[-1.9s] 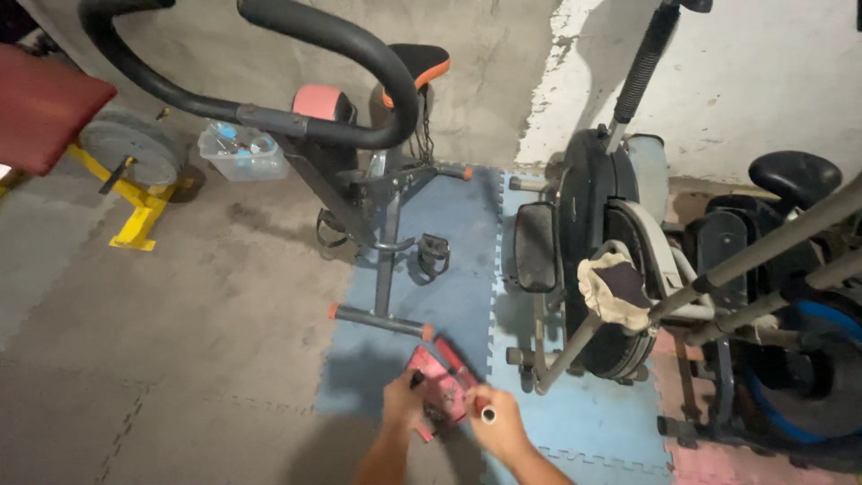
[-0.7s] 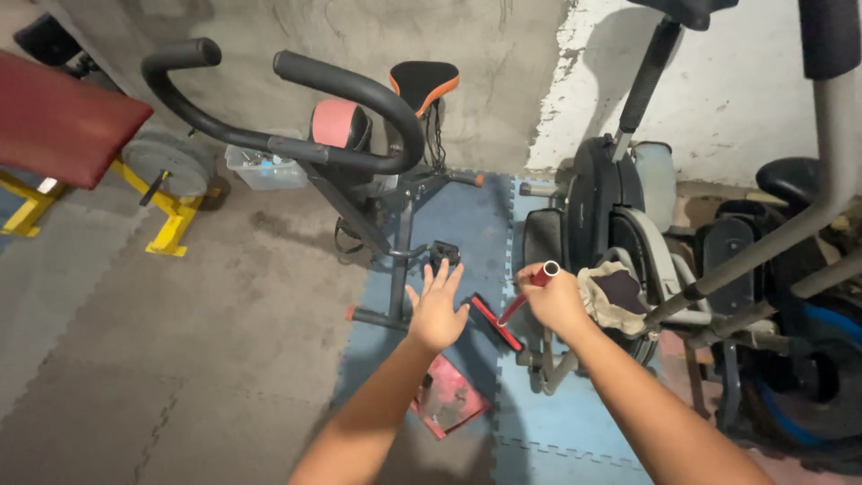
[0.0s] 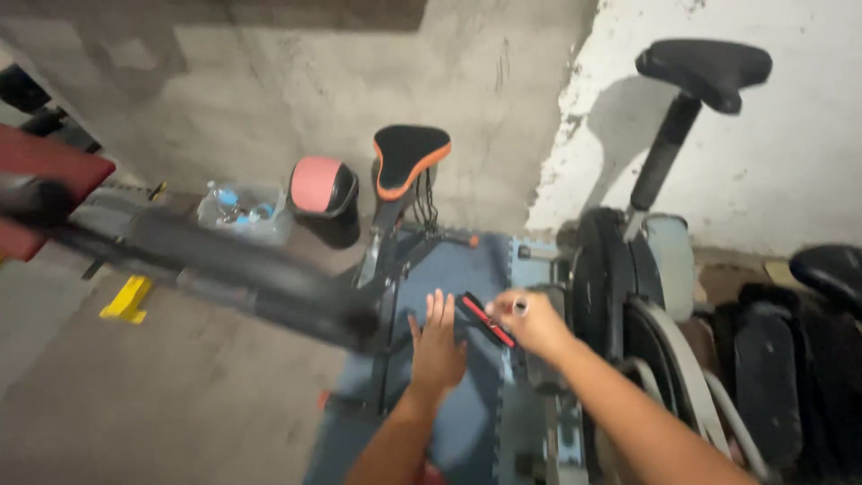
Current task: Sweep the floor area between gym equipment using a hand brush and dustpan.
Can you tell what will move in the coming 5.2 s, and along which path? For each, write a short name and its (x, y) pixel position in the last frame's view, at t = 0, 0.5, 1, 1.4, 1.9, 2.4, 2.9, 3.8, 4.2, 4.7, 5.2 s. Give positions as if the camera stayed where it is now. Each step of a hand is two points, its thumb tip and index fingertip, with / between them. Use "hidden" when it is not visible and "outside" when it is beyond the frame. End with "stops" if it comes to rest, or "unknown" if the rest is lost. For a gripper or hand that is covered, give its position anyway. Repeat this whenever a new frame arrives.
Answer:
red long-handled broom: (496, 315) (482, 287) (483, 254) (473, 288) (484, 383) (508, 411) (460, 398) (511, 415) outside (444, 475) outside
red dustpan with black handle: (431, 474) (431, 474) (431, 474) (431, 474) (431, 474) (431, 474) (431, 474) (438, 475) (438, 472) outside outside
left hand: (462, 346)/(449, 299) (451, 321)/(438, 280) (447, 318)/(436, 277) (447, 321)/(434, 283) (443, 369)/(440, 326) (430, 407)/(426, 353) (395, 429)/(390, 380) (412, 480)/(404, 450) (411, 480)/(414, 468) outside outside
right hand: (500, 319)/(496, 310) (493, 319)/(485, 309) (481, 272)/(483, 264) (479, 319)/(477, 316) (497, 428)/(493, 423) (523, 453)/(517, 445) (481, 427)/(482, 434) (517, 467)/(516, 464) outside outside outside

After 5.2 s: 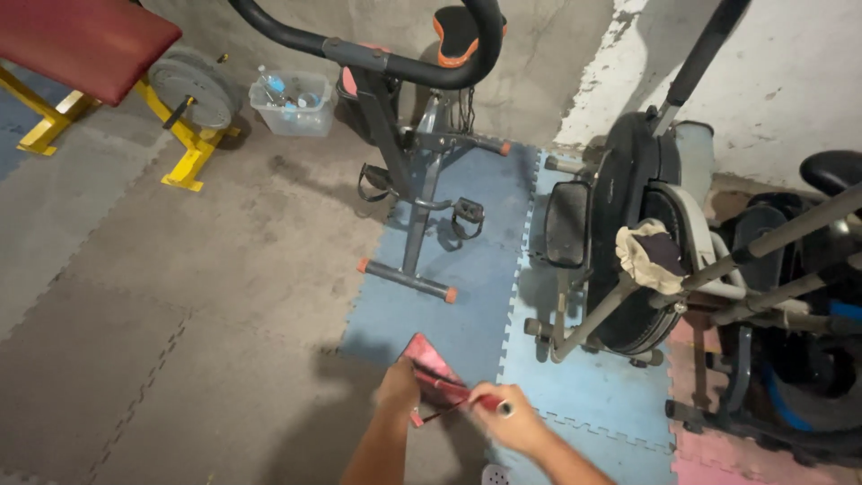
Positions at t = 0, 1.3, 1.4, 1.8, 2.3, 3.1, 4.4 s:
red long-handled broom: (455, 392) (479, 371) (486, 385) (498, 460) outside outside outside
red dustpan with black handle: (430, 380) (409, 404) (409, 421) outside outside outside outside
left hand: (409, 373)/(414, 368) (375, 429)/(374, 415) (373, 451)/(370, 435) outside outside outside outside
right hand: (476, 405)/(470, 405) (515, 366)/(503, 364) (523, 371)/(513, 369) (526, 430)/(519, 430) outside outside unknown

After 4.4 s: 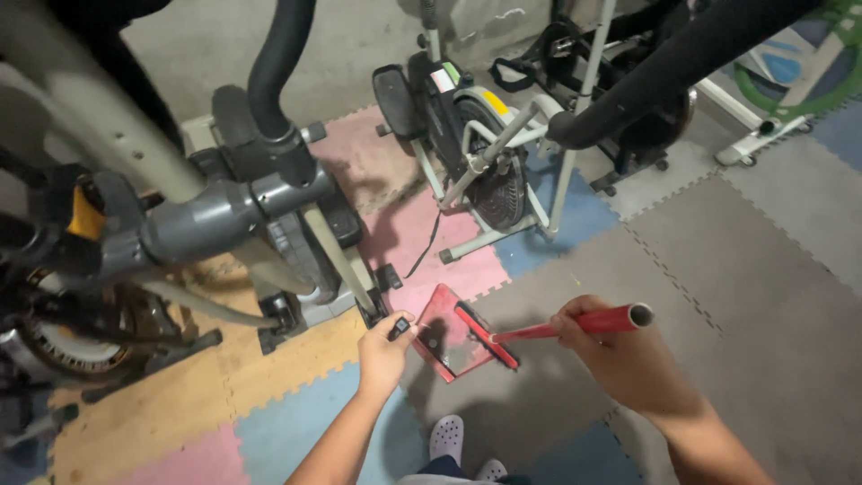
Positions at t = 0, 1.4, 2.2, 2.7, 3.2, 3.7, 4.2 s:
red long-handled broom: (541, 331) (603, 299) (633, 269) (583, 229) (545, 226) (518, 213) (514, 223)
red dustpan with black handle: (451, 334) (502, 301) (505, 287) (478, 276) (466, 287) stops
left hand: (415, 332)/(412, 322) (452, 295)/(448, 282) (477, 296)/(475, 283) (462, 295)/(457, 283) (443, 314)/(438, 303) (450, 299)/(446, 291) (457, 291)/(450, 283)
right hand: (560, 329)/(557, 333) (618, 286)/(626, 284) (668, 262)/(661, 274) (607, 228)/(602, 235) (562, 234)/(556, 233) (538, 224)/(536, 223) (535, 233)/(532, 232)

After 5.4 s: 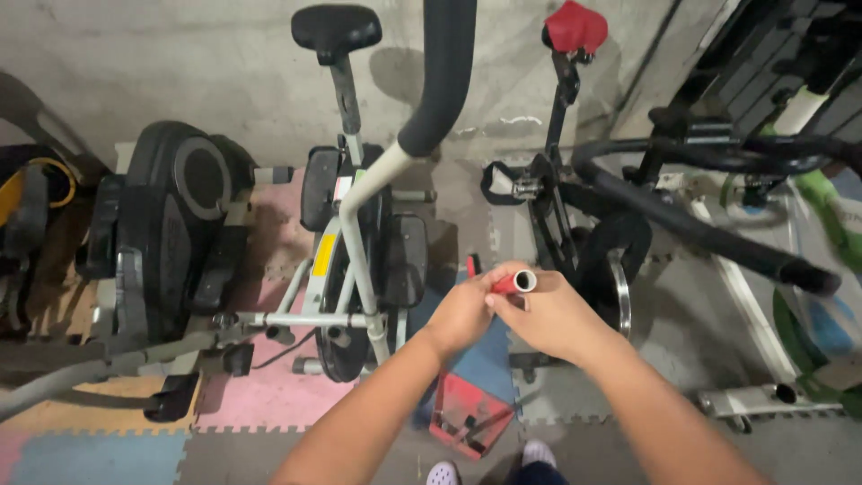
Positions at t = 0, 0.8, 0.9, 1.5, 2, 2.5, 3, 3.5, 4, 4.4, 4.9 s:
red long-handled broom: (498, 282) (487, 292) (482, 286) (508, 315) (485, 261) (414, 223) (393, 179) (421, 192) (442, 150) (441, 178) (415, 158)
left hand: (505, 301)/(515, 275) (461, 307)/(463, 302) (461, 304)/(467, 296) (494, 321)/(512, 309) (496, 303)/(500, 287) (420, 280)/(421, 244) (407, 230)/(393, 193) (430, 244)/(443, 213) (451, 201)/(464, 162) (453, 226)/(462, 210) (435, 201)/(438, 184)
right hand: (488, 303)/(491, 286) (501, 306)/(474, 292) (497, 306)/(472, 289) (520, 333)/(514, 321) (481, 307)/(481, 287) (414, 253)/(410, 241) (388, 213)/(383, 198) (421, 231)/(427, 230) (448, 195)/(452, 179) (452, 225)/(451, 210) (431, 206)/(433, 186)

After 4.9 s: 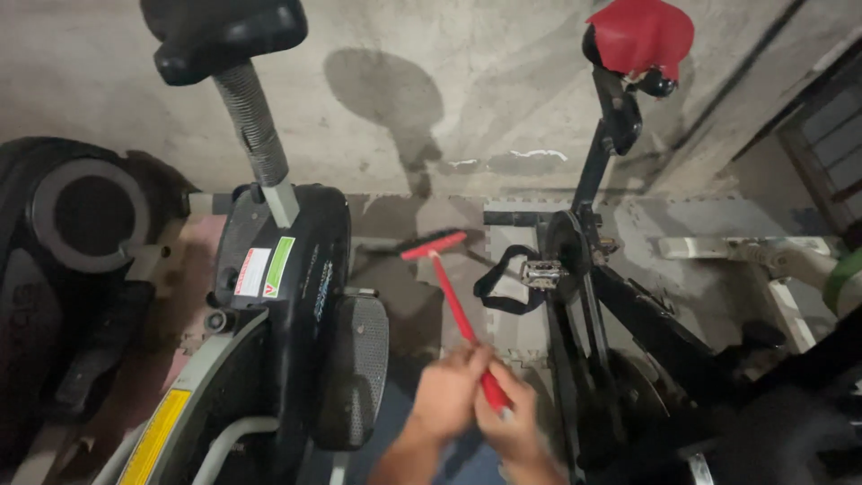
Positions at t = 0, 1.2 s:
red long-handled broom: (458, 313) (524, 378)
left hand: (480, 376)/(487, 353) (546, 425)/(554, 429)
right hand: (476, 389)/(480, 360) (538, 443)/(542, 424)

